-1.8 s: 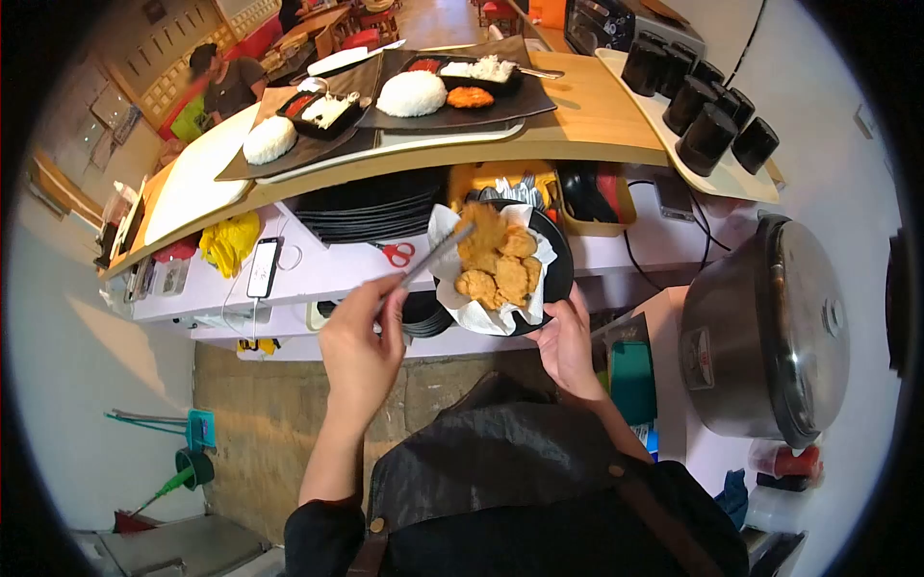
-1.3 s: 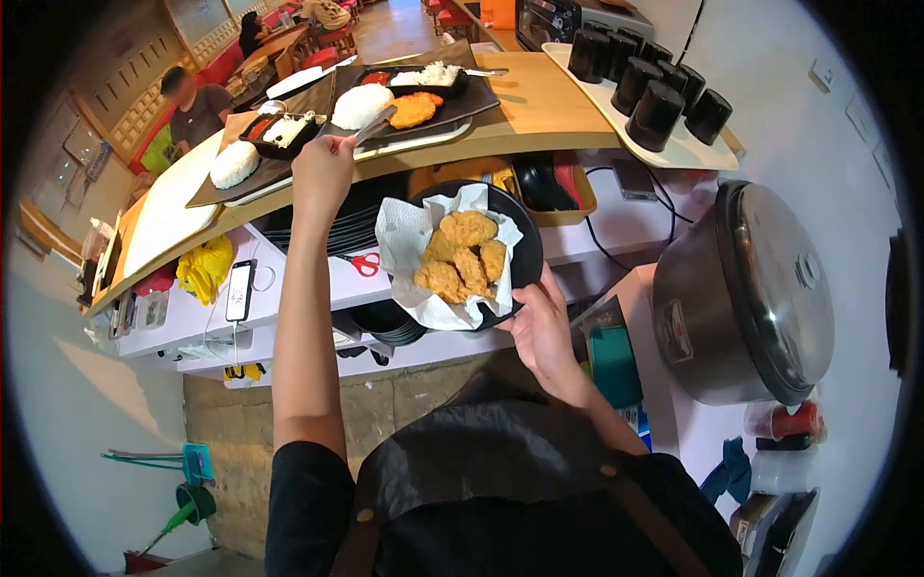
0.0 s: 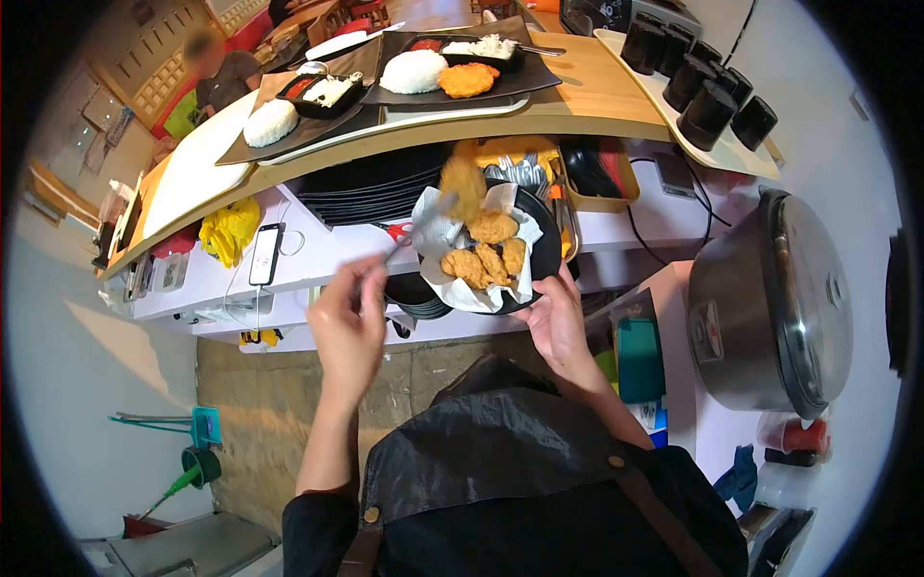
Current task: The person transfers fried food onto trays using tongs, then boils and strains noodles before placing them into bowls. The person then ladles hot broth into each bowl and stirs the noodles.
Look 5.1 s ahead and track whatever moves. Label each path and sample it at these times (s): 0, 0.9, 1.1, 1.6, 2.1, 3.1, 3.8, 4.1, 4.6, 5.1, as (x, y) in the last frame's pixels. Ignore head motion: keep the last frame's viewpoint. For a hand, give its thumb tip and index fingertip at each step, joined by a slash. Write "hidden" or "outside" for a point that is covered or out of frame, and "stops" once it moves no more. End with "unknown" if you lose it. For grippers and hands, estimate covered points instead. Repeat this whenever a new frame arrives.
black bowl lined with paper: (488, 248) (456, 258) (409, 282) (374, 295) (380, 272) (364, 284) (377, 274) (367, 275) (359, 283) (374, 248)
metal tongs: (416, 231) (400, 267) (377, 292) (336, 308) (257, 141) (303, 277) (268, 161) (267, 193) (300, 301) (276, 105)
oval breaded cutlet: (462, 180) (493, 69) stops
fried chicken piece: (492, 226) (459, 231) (414, 252) (364, 276) (284, 118) (302, 117) stops
fried chicken piece: (491, 263) (470, 270) (433, 290) (399, 303) (399, 280) (372, 271) (277, 134) stops
fried chicken piece: (463, 267) (444, 280) (410, 302) (376, 316) (370, 293) (367, 305) (379, 286) (373, 286) (350, 299) (311, 110)
small fried chicken piece: (513, 255) (485, 254) (440, 271) (408, 287) (412, 266) (402, 276) (409, 268) (400, 263) (387, 269) (398, 242)
left hand: (376, 272)/(379, 262) (382, 294)/(381, 270) (371, 316)/(365, 302) (315, 328)/(318, 334) (239, 167)/(251, 175) (267, 292)/(275, 272) (252, 185)/(245, 180) (238, 216)/(236, 203) (278, 309)/(281, 291) (256, 103)/(258, 94)
right hand: (537, 282)/(535, 243) (511, 275)/(507, 235) (466, 291)/(461, 247) (435, 301)/(425, 262) (442, 285)/(436, 246) (436, 275)/(416, 247) (448, 277)/(431, 244) (437, 273)/(420, 237) (428, 274)/(406, 244) (441, 248)/(426, 214)

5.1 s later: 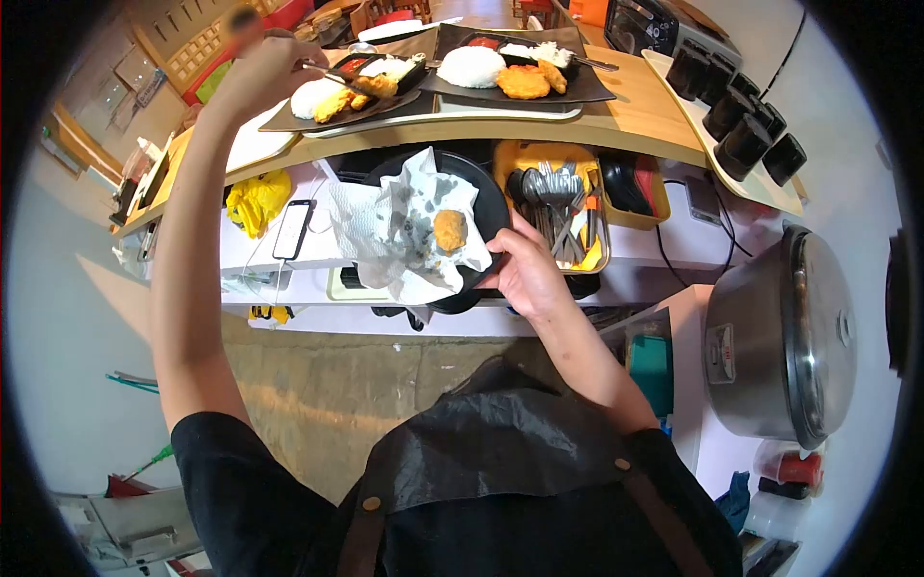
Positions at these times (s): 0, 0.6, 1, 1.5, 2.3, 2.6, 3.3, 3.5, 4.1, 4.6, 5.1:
black bowl lined with paper: (430, 231) (403, 250) (365, 267) (417, 246) (437, 222) (642, 292) (746, 381) hidden hidden hidden hidden
metal tongs: (336, 76) (371, 216) (317, 173) (331, 74) (428, 222) (624, 260) hidden hidden hidden hidden hidden
small fried chicken piece: (449, 229) (416, 241) (359, 189) (359, 83) hidden hidden hidden hidden hidden hidden hidden
left hand: (316, 71)/(318, 63) (333, 221)/(350, 197) (282, 188)/(295, 162) (306, 70)/(293, 69) (357, 192)/(397, 136) (392, 244)/(443, 210) (447, 485)/(463, 506) outside unknown
right hand: (491, 240)/(479, 206) (470, 235)/(445, 207) (440, 248)/(415, 220) (490, 268)/(477, 225) (457, 323)/(519, 296) (618, 373)/(681, 384) outside (292, 503)/(294, 508) (254, 495)/(262, 496) (211, 515)/(223, 518) unknown

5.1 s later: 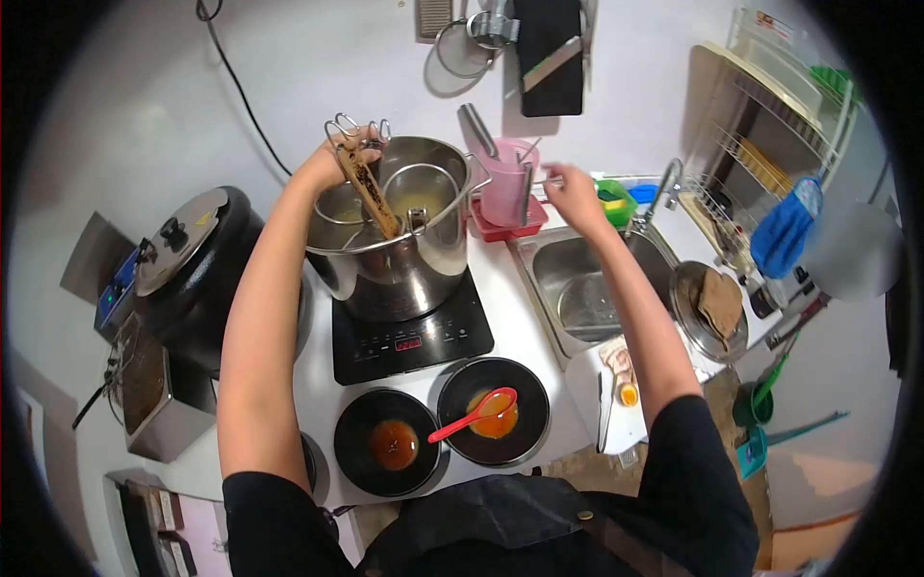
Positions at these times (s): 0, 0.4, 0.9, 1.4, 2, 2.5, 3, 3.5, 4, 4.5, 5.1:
thin metal stirring utensil: (543, 182) (513, 141) hidden hidden hidden (359, 134) (397, 192) (357, 173) (283, 141) (375, 231) (367, 237)
left hand: (376, 156)/(380, 142) (291, 164)/(293, 137) outside/(295, 9) (354, 169)/(346, 191) (339, 177)/(333, 178) (347, 102)/(333, 119) (404, 161)/(390, 172) (383, 147)/(371, 159) (222, 87)/(214, 114) (371, 199)/(355, 218) (367, 215)/(344, 224)
right hand: (547, 189)/(546, 177) (515, 105)/(511, 101) outside (394, 129)/(418, 118) (405, 134)/(435, 138) (409, 135)/(438, 137) (414, 136)/(442, 136) (416, 152)/(438, 139) (413, 113)/(427, 107) (416, 141)/(429, 133) (418, 143)/(430, 134)

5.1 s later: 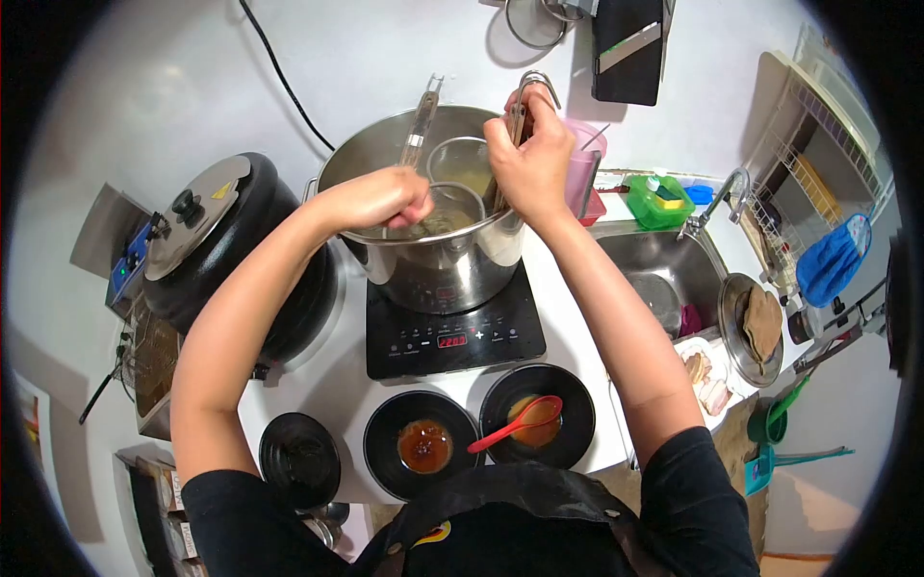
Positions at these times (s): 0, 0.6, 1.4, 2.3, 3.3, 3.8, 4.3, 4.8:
noodle strainer with dark handle: (387, 211) (381, 200) (374, 188) (324, 119) (414, 218) (392, 151) (442, 159) (504, 173)
noodle strainer with scorched wooden handle: (436, 212) (434, 219) (428, 194) (440, 167) (426, 220) (416, 169) (450, 170) (489, 172)
noodle strainer with wooden handle: (461, 163) (461, 163) (461, 163) (461, 163) (482, 152) (491, 148) (494, 172) (497, 203)
thin metal stirring utensil: (420, 226) (575, 125) hidden hidden hidden hidden hidden hidden
left hand: (423, 201)/(394, 210) (593, 90)/(579, 105) (380, 85)/(367, 92) (301, 225)/(281, 227) (467, 169)/(461, 118) outside unknown
right hand: (497, 120)/(511, 110) (494, 131)/(511, 110) (479, 46)/(492, 40) (633, 76)/(651, 79) (461, 106)/(479, 100) outside unknown

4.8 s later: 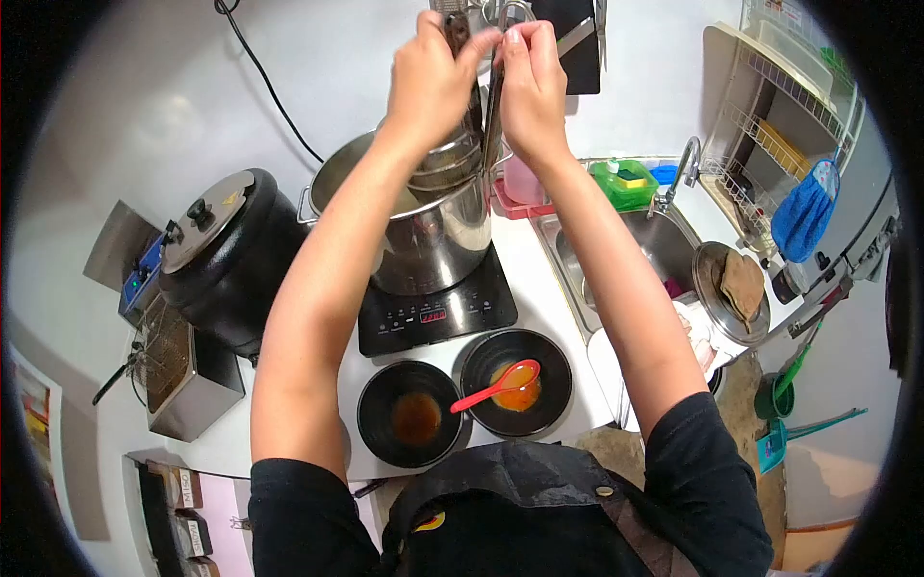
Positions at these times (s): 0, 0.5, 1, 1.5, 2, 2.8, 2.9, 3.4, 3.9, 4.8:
noodle strainer with dark handle: (437, 149) (345, 77) (303, 180) (259, 131) (320, 126) (372, 82) (385, 94) (378, 132) (295, 138) (220, 104)
noodle strainer with scorched wooden handle: (445, 162) (433, 161) (424, 178) stops
noodle strainer with wooden handle: (445, 179) (436, 179) (427, 186) (430, 184) (430, 184) (430, 184) (430, 184) (430, 184) (428, 181) (397, 83)
portion of yellow noodles: hidden (362, 115) (313, 204) (265, 140) (337, 161) (397, 122) (413, 113) (401, 165) (317, 169) (241, 137)
left hand: (482, 26)/(449, 39) outside (179, 187)/(240, 196) (131, 154)/(191, 143) (197, 53)/(238, 70) (174, 69)/(231, 69) (185, 66)/(245, 70) (159, 118)/(217, 118) (135, 149)/(190, 146) (77, 122)/(130, 106)
right hand: (514, 32)/(506, 43) (470, 21)/(479, 25) (422, 51)/(419, 50) (586, 180)/(577, 163) (649, 570)/(648, 571) (631, 548)/(628, 548) (622, 556)/(619, 557) (681, 472)/(681, 468) (397, 90)/(477, 61) outside

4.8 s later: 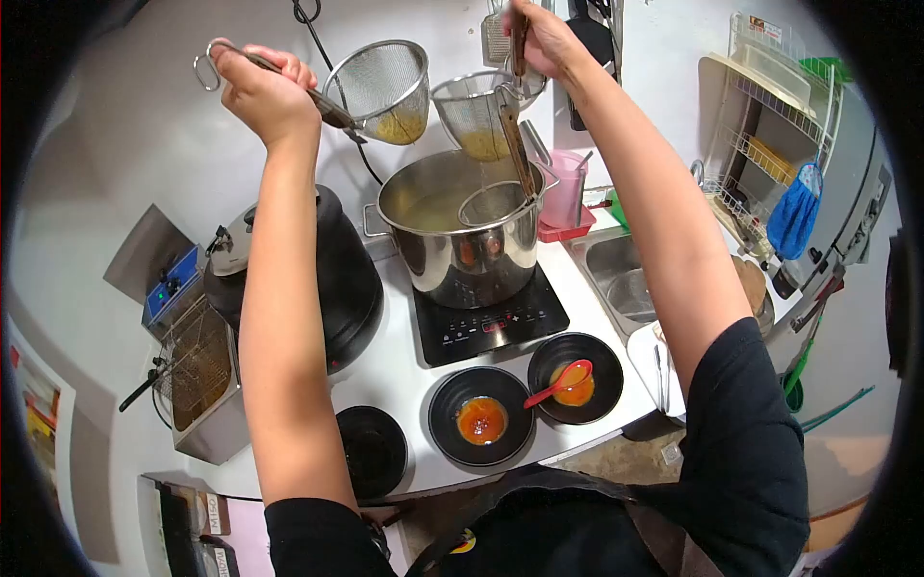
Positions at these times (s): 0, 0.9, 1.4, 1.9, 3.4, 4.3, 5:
noodle strainer with dark handle: (380, 92) (358, 65) (414, 137) (407, 97) (409, 121) (406, 162) (508, 423)
noodle strainer with wooden handle: (478, 113) (492, 56) (486, 126) (484, 91) (479, 113) (506, 110) (597, 336)
portion of yellow noodles: (397, 127) (389, 93) (436, 162) (427, 124) (422, 122) (423, 186) (488, 430)
portion of yellow noodles: (484, 143) (480, 81) (480, 153) (480, 121) (471, 129) (497, 140) (653, 378)
left hand: (207, 53)/(272, 64) (178, 77)/(239, 75) (279, 123)/(325, 135) (254, 86)/(307, 94) (274, 101)/(319, 112) (288, 130)/(326, 144) (572, 527)/(551, 515)
right hand: outside/(505, 11) outside (595, 45)/(572, 58) (602, 20)/(577, 40) (580, 42)/(558, 65) (602, 50)/(582, 75) (659, 468)/(658, 415)

